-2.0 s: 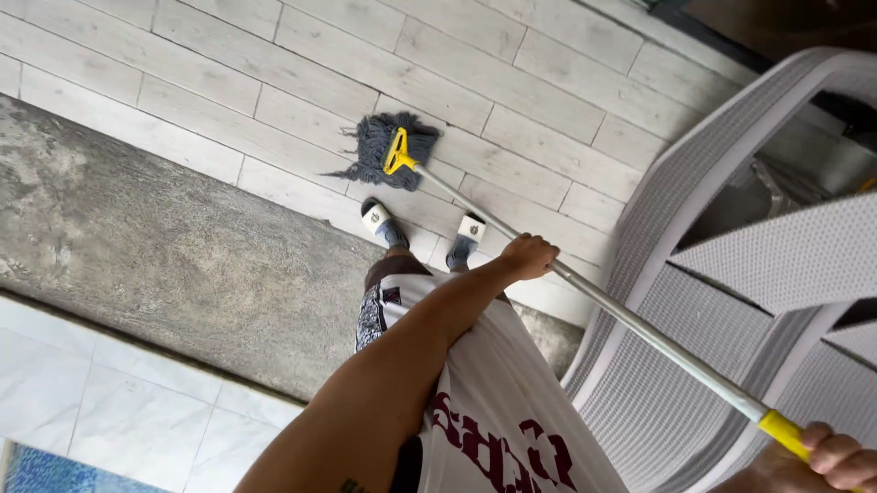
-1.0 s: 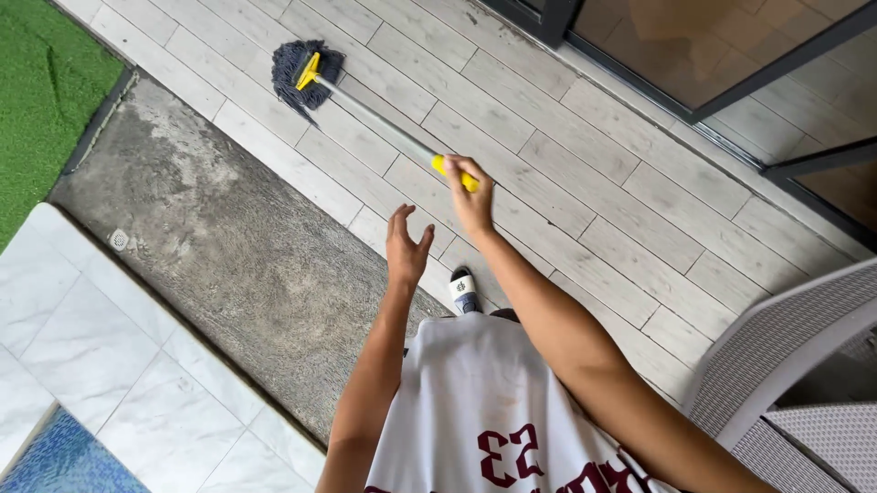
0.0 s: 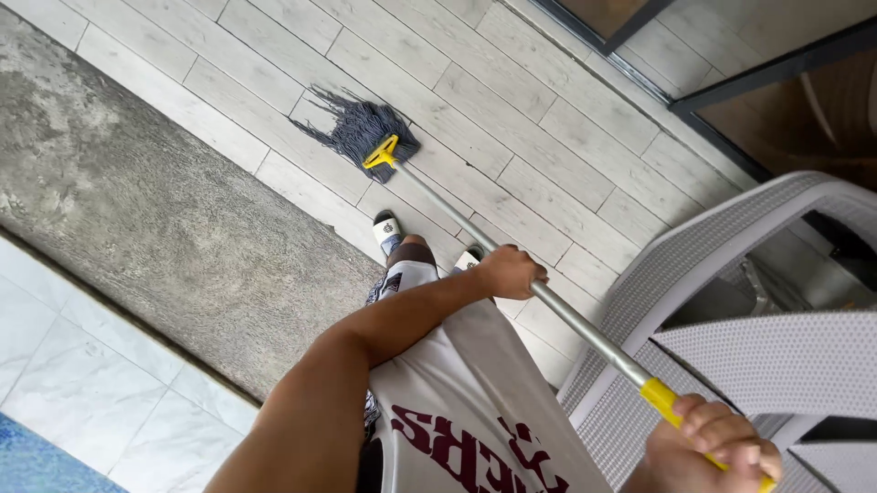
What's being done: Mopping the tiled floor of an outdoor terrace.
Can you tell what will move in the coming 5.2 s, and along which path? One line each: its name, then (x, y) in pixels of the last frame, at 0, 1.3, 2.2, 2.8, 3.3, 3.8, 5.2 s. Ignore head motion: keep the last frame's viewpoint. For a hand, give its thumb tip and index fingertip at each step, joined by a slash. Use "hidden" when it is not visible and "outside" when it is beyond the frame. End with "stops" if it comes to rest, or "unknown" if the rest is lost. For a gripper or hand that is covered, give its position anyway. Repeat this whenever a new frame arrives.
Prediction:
string mop with yellow grip: (480, 236) outside outside (573, 82) outside outside (522, 1)
left hand: (538, 284)/(543, 281) outside outside unknown
right hand: (758, 455)/(726, 450) outside outside (631, 115)/(623, 100) (489, 34)/(485, 33) outside (531, 62)/(530, 65)

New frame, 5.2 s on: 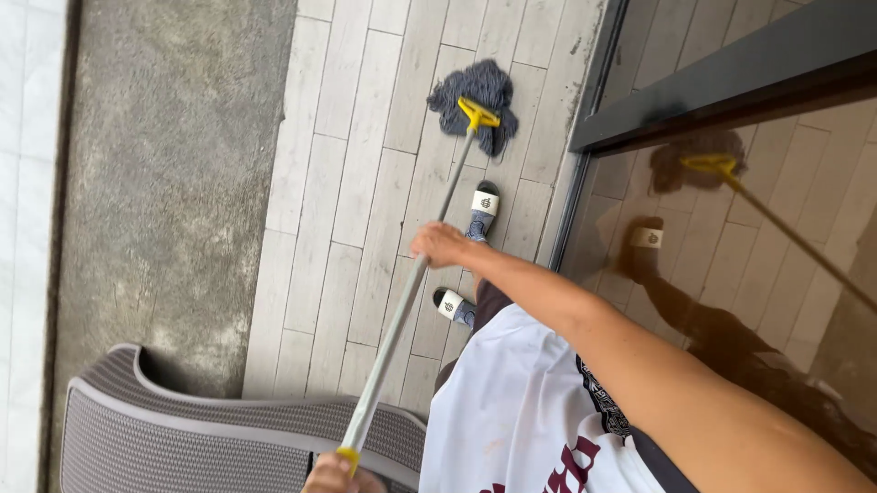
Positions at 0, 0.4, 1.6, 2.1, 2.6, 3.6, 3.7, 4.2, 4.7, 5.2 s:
string mop with yellow grip: (436, 230) outside outside (484, 241) (496, 237) outside outside outside outside outside
left hand: (348, 446)/(354, 462) (503, 106)/(495, 113) outside (467, 300)/(467, 286) (463, 283)/(461, 283) outside outside outside outside outside
right hand: (424, 255)/(420, 255) (494, 98)/(487, 62) outside unknown

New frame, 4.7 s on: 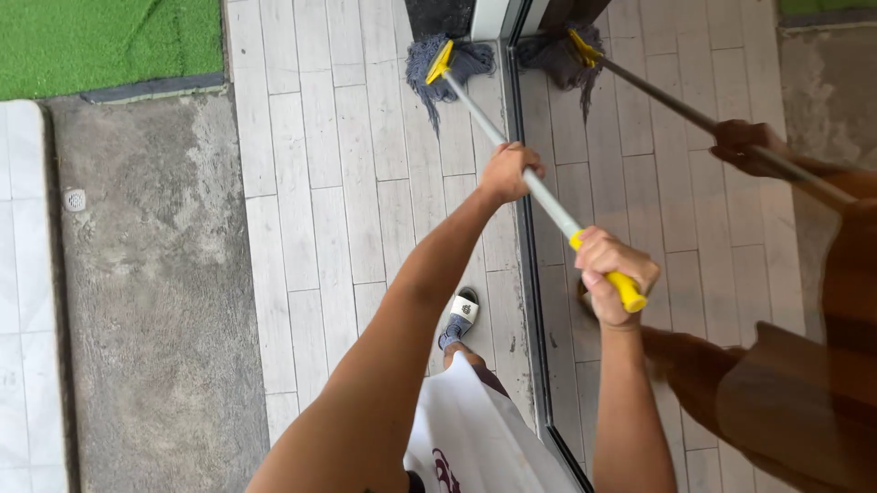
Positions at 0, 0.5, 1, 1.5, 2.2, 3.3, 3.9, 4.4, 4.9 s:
string mop with yellow grip: (504, 148) (441, 257) (444, 414) outside (386, 328) (415, 492) (409, 485) (227, 302) (195, 173)
left hand: (535, 179)/(535, 180) (471, 280)/(463, 280) (474, 467)/(469, 459) outside (413, 359)/(416, 326) outside outside (247, 367)/(235, 323) (168, 296)/(165, 310)
right hand: (591, 272)/(598, 279) (497, 475)/(494, 483) outside outside outside outside outside (235, 377)/(246, 380) (252, 249)/(249, 210)

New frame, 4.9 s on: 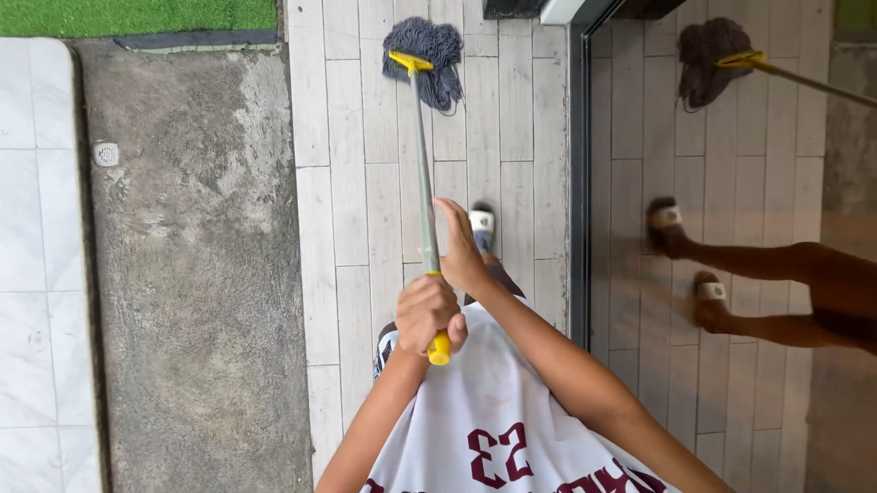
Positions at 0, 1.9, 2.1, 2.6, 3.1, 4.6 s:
string mop with yellow grip: (422, 171) (448, 361) (413, 315) (364, 55) (345, 64) (252, 223)
right hand: (423, 244)/(432, 206) (456, 377)/(453, 377) (428, 301)/(417, 300) (457, 196)/(446, 171) (440, 170)/(431, 140) (304, 258)/(282, 245)

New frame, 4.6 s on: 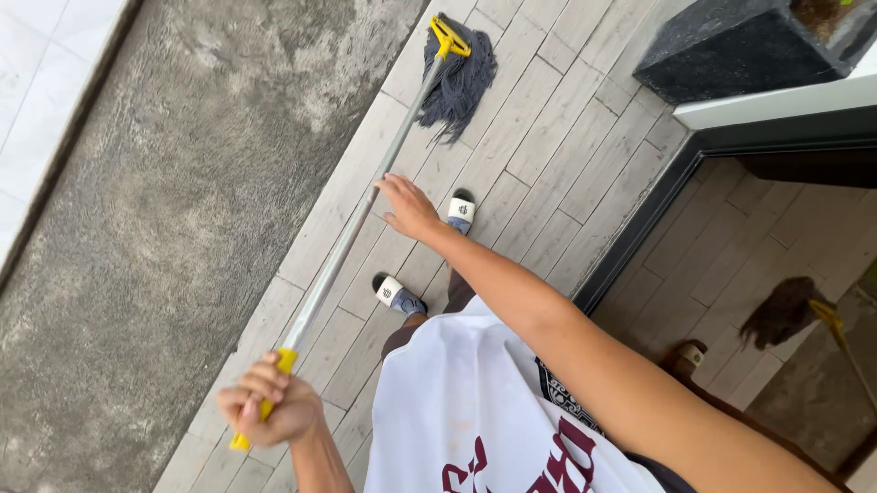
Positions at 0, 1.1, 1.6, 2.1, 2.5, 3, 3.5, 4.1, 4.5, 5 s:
string mop with yellow grip: (381, 175) (346, 307) (278, 399) (305, 268) (398, 103) outside outside outside outside outside
left hand: (249, 402)/(257, 404) outside unknown
right hand: (388, 220)/(377, 196) (385, 279)/(386, 239) (275, 460)/(270, 457) (307, 296)/(299, 286) (327, 196)/(346, 195) (445, 9)/(458, 13) outside outside outside outside

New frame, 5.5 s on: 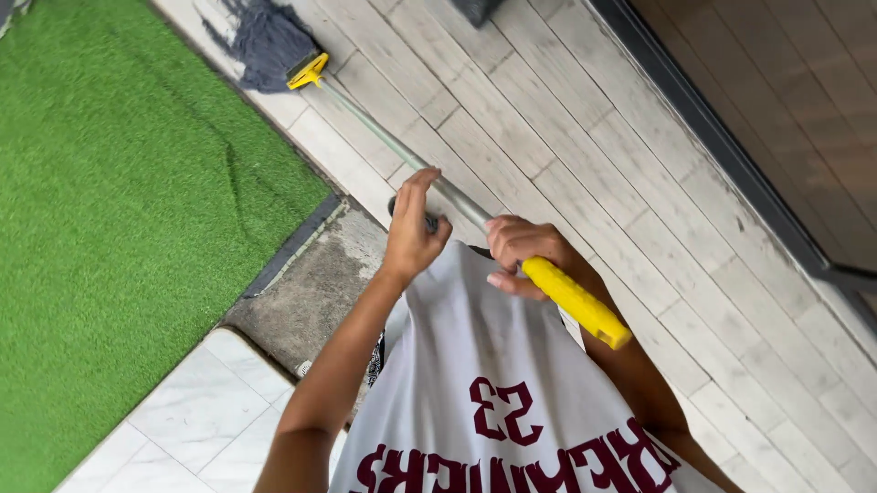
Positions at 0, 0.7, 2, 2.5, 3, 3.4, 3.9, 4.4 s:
string mop with yellow grip: (408, 155) (600, 305) (268, 7) (542, 204) (645, 322) (541, 200) (374, 58) outside
left hand: (440, 217)/(433, 172) (636, 360)/(641, 348) (354, 155)/(320, 134) (583, 226)/(563, 231) (702, 397)/(704, 383) (556, 245)/(572, 237) (456, 140)/(449, 109) outside
right hand: (491, 280)/(519, 272) outside (328, 99)/(335, 88) (712, 347)/(709, 342) outside (720, 392)/(710, 392) (491, 190)/(494, 204) outside

